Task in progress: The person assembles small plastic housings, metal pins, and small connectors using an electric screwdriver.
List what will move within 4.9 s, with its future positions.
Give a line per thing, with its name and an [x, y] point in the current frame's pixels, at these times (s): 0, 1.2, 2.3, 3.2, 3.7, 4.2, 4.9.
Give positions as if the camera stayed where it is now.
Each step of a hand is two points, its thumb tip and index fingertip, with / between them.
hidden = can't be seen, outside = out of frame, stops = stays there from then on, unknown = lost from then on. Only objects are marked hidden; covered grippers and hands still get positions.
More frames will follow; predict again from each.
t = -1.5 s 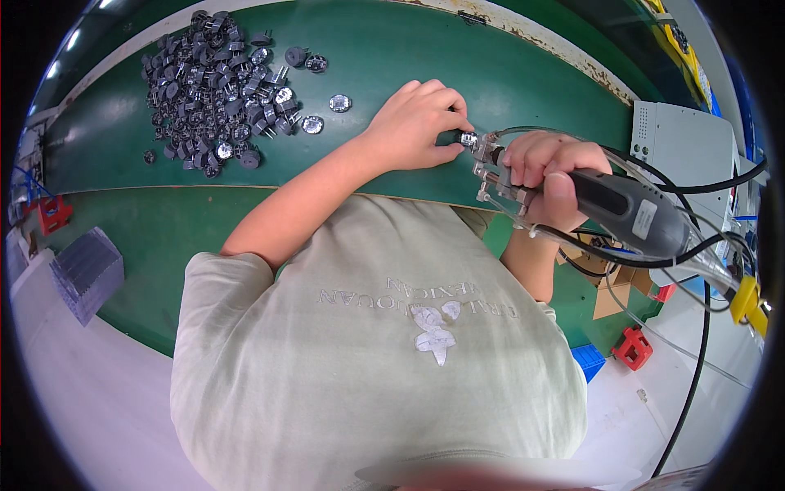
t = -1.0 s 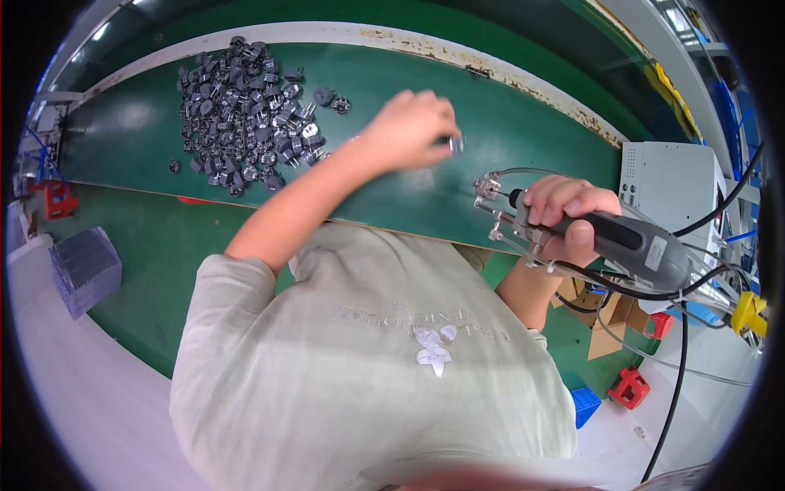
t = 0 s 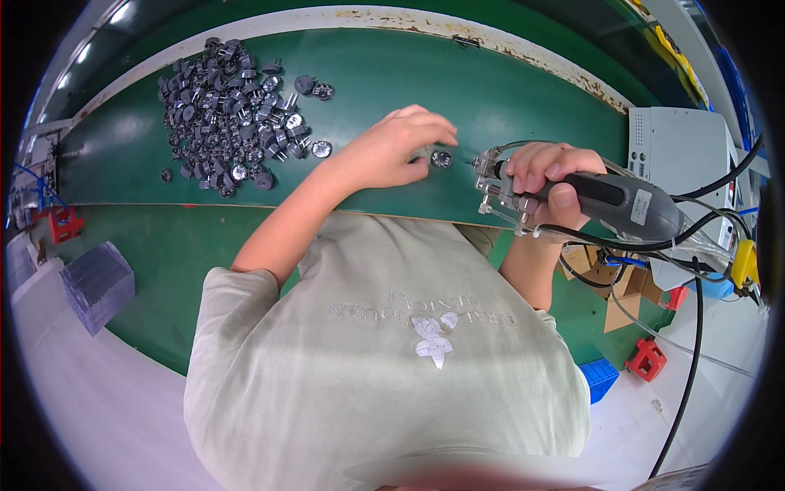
grey electric screwdriver: [610, 199] [602, 192] [552, 203] [596, 205] [588, 208] [589, 213] [616, 216]
left hand: [432, 158]/[449, 141] [441, 172]/[446, 154] [442, 172]/[444, 155] [440, 170]/[446, 153] [440, 169]/[446, 154] [441, 170]/[446, 155] [432, 153]/[436, 139]
right hand: [550, 191]/[556, 171] [542, 182]/[547, 162] [463, 177]/[493, 165] [535, 193]/[538, 178] [520, 197]/[530, 179] [520, 207]/[527, 184] [550, 211]/[546, 178]

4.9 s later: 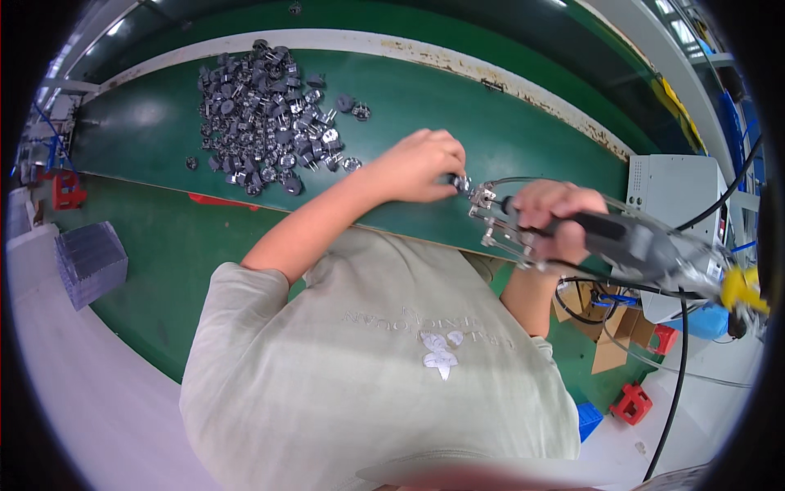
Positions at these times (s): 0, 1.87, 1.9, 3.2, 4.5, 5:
grey electric screwdriver: [613, 238] [603, 219] [603, 219] [562, 205] [604, 231] [595, 228]
round dark plug housing: [460, 184] hidden hidden [339, 11] hidden hidden
round dark plug housing: [361, 112] [463, 191] [463, 191] [460, 195] [468, 192] [467, 190]
left hand: [450, 184]/[455, 171] [455, 201]/[462, 187] [454, 201]/[462, 187] [461, 208]/[466, 193] [458, 206]/[462, 186] [459, 205]/[463, 186]
right hand: [560, 233]/[556, 208] [551, 206]/[559, 196] [551, 205]/[559, 196] [509, 194]/[523, 188] [552, 219]/[558, 205] [528, 211]/[541, 204]

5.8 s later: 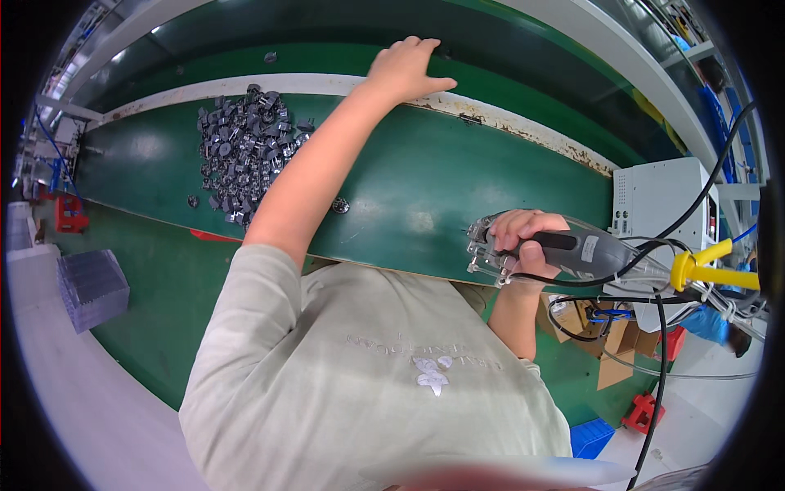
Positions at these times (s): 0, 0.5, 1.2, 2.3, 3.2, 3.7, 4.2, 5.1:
grey electric screwdriver: [572, 248] [578, 252] [595, 259] [576, 249] [582, 256] [574, 253] [554, 240] [573, 251]
round dark plug housing: [443, 52] [485, 47] hidden hidden hidden hidden hidden hidden
round dark plug housing: [355, 152] [379, 155] [461, 218] [460, 223] [458, 223] [457, 224] [457, 223] [433, 40]
left hand: [441, 80]/[435, 50] [375, 173]/[383, 154] [454, 230]/[455, 212] [450, 232]/[458, 217] [449, 232]/[457, 217] [449, 233]/[457, 219] [450, 230]/[456, 219] [396, 154]/[400, 128]
right hand: [526, 251]/[525, 231] [520, 244]/[534, 229] [560, 252]/[550, 239] [517, 232]/[527, 227] [536, 246]/[536, 236] [520, 244]/[527, 235] [490, 234]/[504, 228] [526, 246]/[529, 230]

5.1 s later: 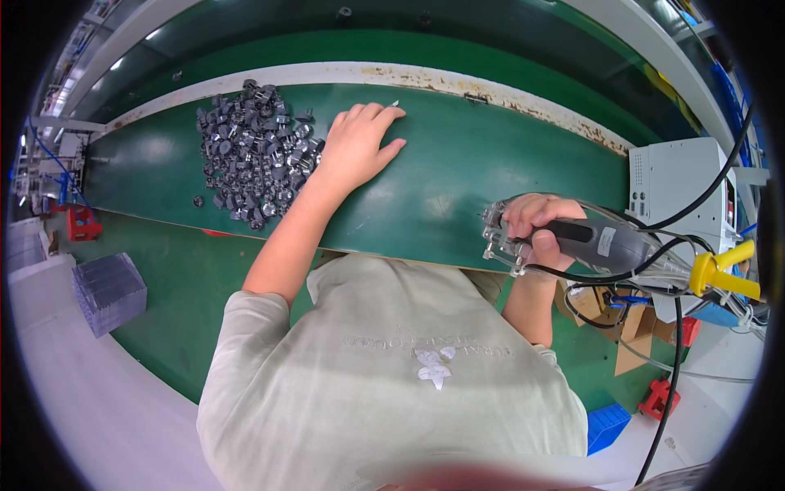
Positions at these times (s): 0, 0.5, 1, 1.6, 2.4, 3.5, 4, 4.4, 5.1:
grey electric screwdriver: [585, 239] [597, 253] [603, 247] [595, 238] [569, 219] [585, 252] [557, 260] [616, 274] [604, 247]
round dark plug housing: hidden hidden [461, 209] [462, 210] [459, 212] [464, 215] [460, 212] [450, 155] hidden
round dark plug housing: hidden hidden [379, 130] [379, 130] [379, 130] [379, 130] [379, 130] [379, 130] [439, 185]
left hand: [397, 140]/[399, 114] [425, 130]/[425, 124] [457, 219]/[464, 200] [457, 220]/[464, 204] [458, 220]/[465, 204] [456, 222]/[460, 208] [457, 219]/[459, 206] [450, 161]/[451, 147] [438, 190]/[441, 176]
right hand: [534, 236]/[538, 217] [548, 252]/[556, 231] [549, 239]/[555, 222] [541, 228]/[545, 214] [503, 206]/[510, 202] [530, 248]/[535, 226] [476, 235]/[497, 230] [573, 283]/[567, 236] [564, 252]/[556, 215]

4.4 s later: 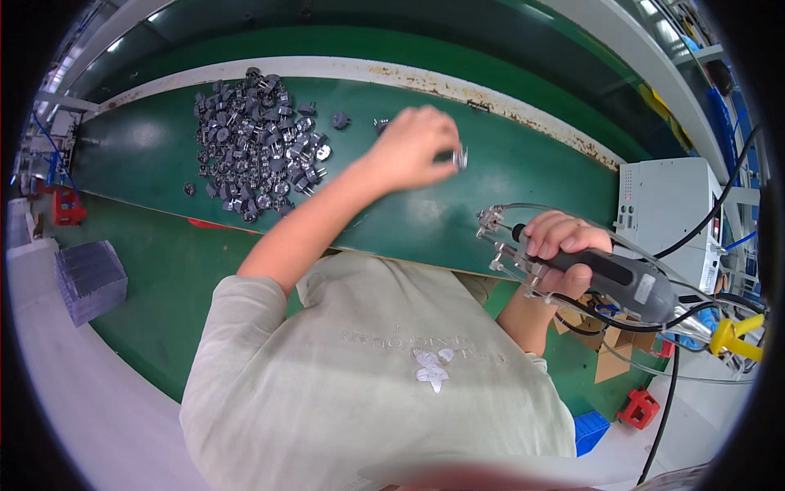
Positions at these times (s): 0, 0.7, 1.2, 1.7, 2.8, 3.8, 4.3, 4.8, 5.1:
grey electric screwdriver: [613, 276] [602, 251] [606, 255] [610, 259] [605, 256] [607, 285] [601, 280] [604, 266] [595, 252]
round dark plug housing: [383, 125] [440, 186] [438, 190] hidden [449, 213] stops
left hand: [451, 163]/[453, 150] [437, 191]/[441, 177] [434, 221]/[448, 214] [459, 241]/[478, 226] [445, 222]/[454, 203] [448, 233]/[456, 228] [449, 232]/[452, 227] [448, 227]/[462, 205] [443, 222]/[455, 206]
right hand: [575, 283]/[568, 240] [566, 255]/[557, 221] [572, 264]/[564, 224] [583, 265]/[574, 225] [571, 262]/[562, 231] [586, 297]/[568, 265] [583, 294]/[560, 258] [575, 272]/[566, 241] [560, 251]/[549, 228]

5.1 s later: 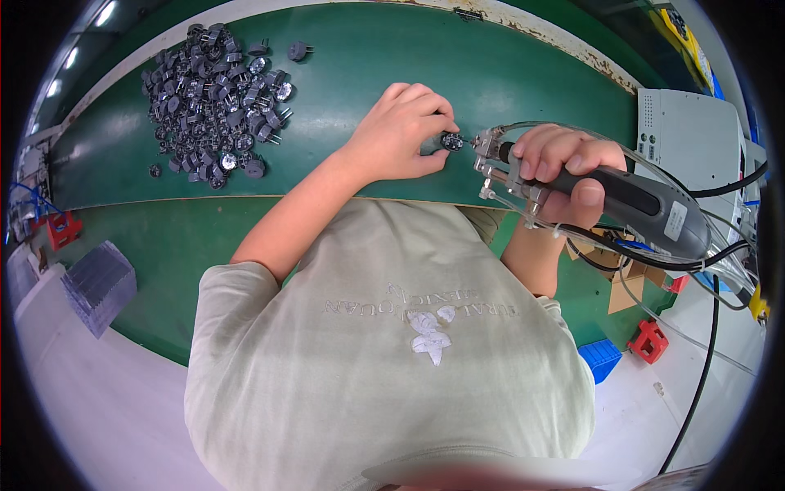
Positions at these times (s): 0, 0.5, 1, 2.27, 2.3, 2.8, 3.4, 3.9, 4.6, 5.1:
grey electric screwdriver: [632, 203] [623, 193] [624, 190] [643, 236] [643, 228] [622, 211] [610, 211] [581, 225] [612, 204] [595, 191]
round dark plug housing: [451, 141] [453, 142] [454, 141] [449, 142] [448, 140] [454, 144] [453, 146] [450, 145] outside outside
round dark plug housing: [297, 50] [297, 50] [297, 50] [297, 50] [297, 50] [297, 50] [297, 50] [297, 50] [332, 47] [359, 45]
left hand: [438, 150]/[451, 131] [440, 150]/[451, 132] [440, 151]/[451, 133] [441, 151]/[445, 136] [441, 151]/[446, 136] [443, 151]/[448, 136] [444, 153]/[448, 137] [442, 153]/[447, 137] outside [361, 57]/[375, 45]
right hand: [589, 197]/[572, 162] [566, 186]/[563, 153] [569, 188]/[563, 155] [601, 248]/[621, 174] [596, 239]/[616, 170] [548, 184]/[578, 168] [546, 199]/[565, 169] [481, 195]/[517, 179] [562, 214]/[564, 167] [527, 187]/[550, 158]

